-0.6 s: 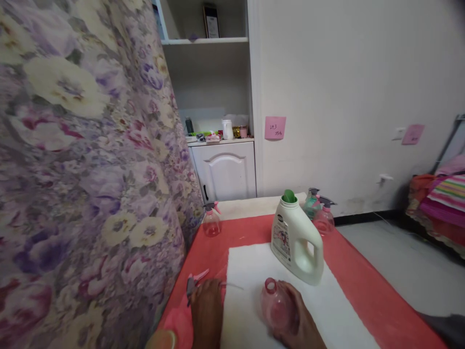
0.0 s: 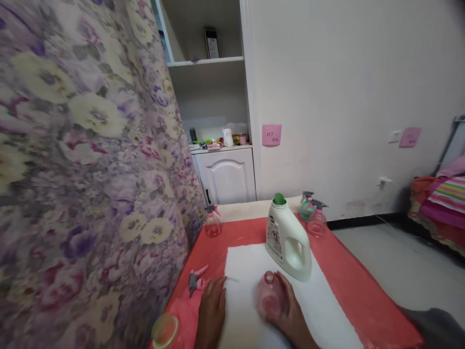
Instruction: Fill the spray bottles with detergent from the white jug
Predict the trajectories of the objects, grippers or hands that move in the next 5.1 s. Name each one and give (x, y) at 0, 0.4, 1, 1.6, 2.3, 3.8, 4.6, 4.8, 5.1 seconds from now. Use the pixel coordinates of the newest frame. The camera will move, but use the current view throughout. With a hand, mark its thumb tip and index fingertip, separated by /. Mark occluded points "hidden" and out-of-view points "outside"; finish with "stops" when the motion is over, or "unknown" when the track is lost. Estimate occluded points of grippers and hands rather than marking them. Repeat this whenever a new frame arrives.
left hand: (224, 291)/(228, 281) (248, 319)/(248, 303) (252, 319)/(251, 300) (256, 321)/(244, 300) outside/(256, 311) outside/(249, 318) outside/(246, 318) outside/(246, 318) outside/(247, 318)

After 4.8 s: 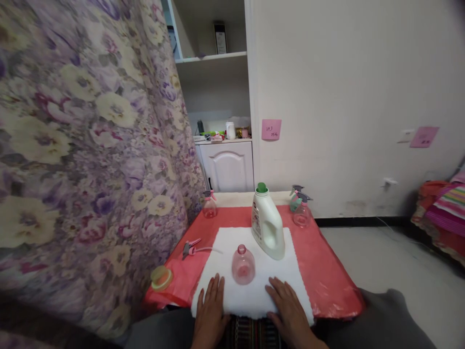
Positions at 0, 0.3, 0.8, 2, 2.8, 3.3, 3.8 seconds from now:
translucent yellowish jug cap: (161, 277) (161, 277) (161, 277) (161, 277) (161, 277) (155, 282) (171, 271)
left hand: (218, 317)/(223, 280) (216, 318)/(223, 280) (216, 319)/(223, 281) (194, 309)/(183, 296) (162, 299)/(154, 292) (166, 279)/(161, 278) (176, 273)/(168, 269)

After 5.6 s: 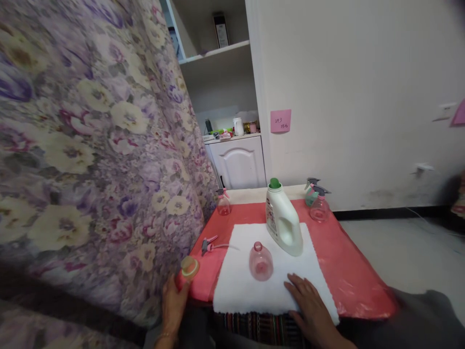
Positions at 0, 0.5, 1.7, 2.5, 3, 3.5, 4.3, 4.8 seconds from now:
white detergent jug: (283, 219) (283, 219) (283, 219) (280, 220) (280, 221) (292, 230) (320, 248) (310, 252)
left hand: (186, 278)/(178, 273) (239, 273)/(240, 261) (243, 274)/(244, 263) (243, 275)/(244, 263) (242, 274)/(242, 264) (241, 276)/(242, 266) (251, 262)/(248, 249) (261, 256)/(260, 240)
right hand: (300, 307)/(286, 284) (301, 308)/(286, 283) (301, 272)/(299, 257) (288, 219)/(288, 227) (290, 212)/(286, 228) unknown

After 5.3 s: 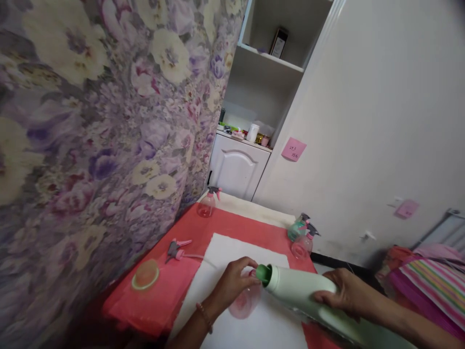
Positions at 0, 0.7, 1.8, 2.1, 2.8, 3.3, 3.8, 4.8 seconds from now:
right hand: (315, 296)/(326, 303) (315, 292)/(325, 296) (315, 287)/(327, 292) (315, 286)/(328, 291) stops

